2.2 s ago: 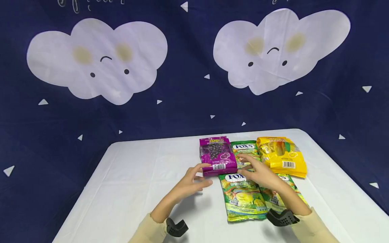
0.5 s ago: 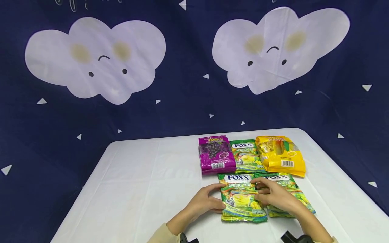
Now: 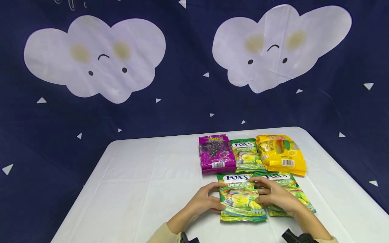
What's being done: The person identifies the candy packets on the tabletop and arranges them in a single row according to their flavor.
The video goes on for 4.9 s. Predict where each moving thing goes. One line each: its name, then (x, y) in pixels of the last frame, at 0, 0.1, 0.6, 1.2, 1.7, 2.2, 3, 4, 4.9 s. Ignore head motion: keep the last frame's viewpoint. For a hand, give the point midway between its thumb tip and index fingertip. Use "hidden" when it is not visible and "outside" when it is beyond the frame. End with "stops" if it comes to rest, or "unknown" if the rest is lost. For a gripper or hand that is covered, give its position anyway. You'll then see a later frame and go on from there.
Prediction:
green Fox's candy packet: (241, 197) (240, 197) (241, 199) (239, 199) (232, 201) (217, 199) (194, 194) (162, 179) (140, 172)
left hand: (227, 197) (226, 197) (226, 199) (225, 201) (218, 202) (204, 199) (181, 194) (150, 180) (128, 171)
right hand: (252, 189) (251, 189) (251, 192) (250, 193) (242, 194) (228, 192) (205, 187) (174, 174) (152, 169)

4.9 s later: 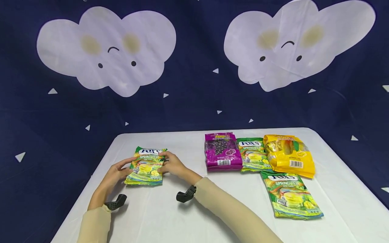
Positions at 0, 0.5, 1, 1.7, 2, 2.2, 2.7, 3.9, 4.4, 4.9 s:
left hand: (134, 164) (133, 163) (133, 163) (134, 162) (135, 162) (136, 161) (167, 166) (228, 190) (248, 193) (269, 196)
right hand: (158, 164) (155, 163) (156, 164) (155, 165) (159, 165) (164, 166) (182, 175) (247, 185) (266, 180) (284, 179)

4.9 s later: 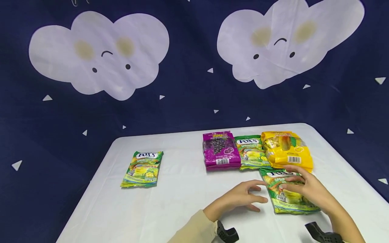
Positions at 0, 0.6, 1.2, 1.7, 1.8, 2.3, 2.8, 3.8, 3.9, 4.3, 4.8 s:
green Fox's candy packet: (289, 191) (289, 191) (288, 192) (285, 195) (284, 195) (282, 197) (271, 198) (239, 194) (235, 195) (222, 193) (209, 190)
left hand: (269, 193) (275, 192) (273, 193) (272, 193) (271, 193) (269, 195) (260, 195) (228, 192) (225, 192) (211, 190) (198, 187)
right hand: (283, 175) (298, 177) (297, 181) (298, 186) (298, 187) (292, 188) (280, 190) (246, 188) (243, 188) (230, 185) (217, 180)

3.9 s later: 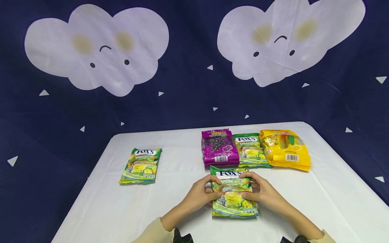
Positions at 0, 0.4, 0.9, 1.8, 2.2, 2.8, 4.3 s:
green Fox's candy packet: (233, 192) (220, 190) (207, 187) (182, 174) (174, 167) (168, 163) (169, 164)
left hand: (223, 190) (210, 188) (197, 184) (172, 172) (165, 167) (159, 162) (160, 162)
right hand: (241, 185) (228, 183) (216, 178) (189, 169) (181, 163) (174, 160) (177, 162)

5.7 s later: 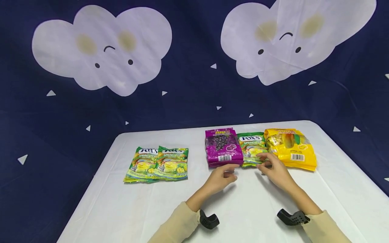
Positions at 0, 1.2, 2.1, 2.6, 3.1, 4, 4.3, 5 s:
green Fox's candy packet: (253, 149) (255, 149) (258, 159) (259, 162) (260, 164) (265, 176) (267, 176) (237, 168)
left hand: (239, 172) (246, 167) (247, 171) (247, 170) (249, 172) (253, 182) (253, 182) (227, 176)
right hand: (257, 161) (267, 156) (271, 163) (271, 165) (272, 167) (278, 178) (280, 179) (251, 169)

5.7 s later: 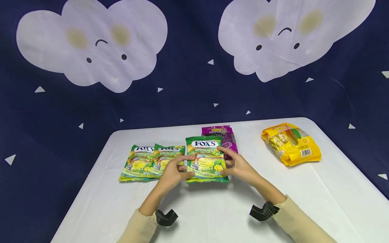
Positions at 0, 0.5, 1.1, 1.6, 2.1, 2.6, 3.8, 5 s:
green Fox's candy packet: (206, 159) (195, 158) (187, 160) (192, 159) stops
left hand: (196, 166) (184, 165) (178, 166) (182, 164) (183, 165) (184, 165) (183, 165) (216, 145)
right hand: (218, 160) (206, 159) (198, 161) (203, 160) (205, 160) (205, 161) (205, 162) (245, 140)

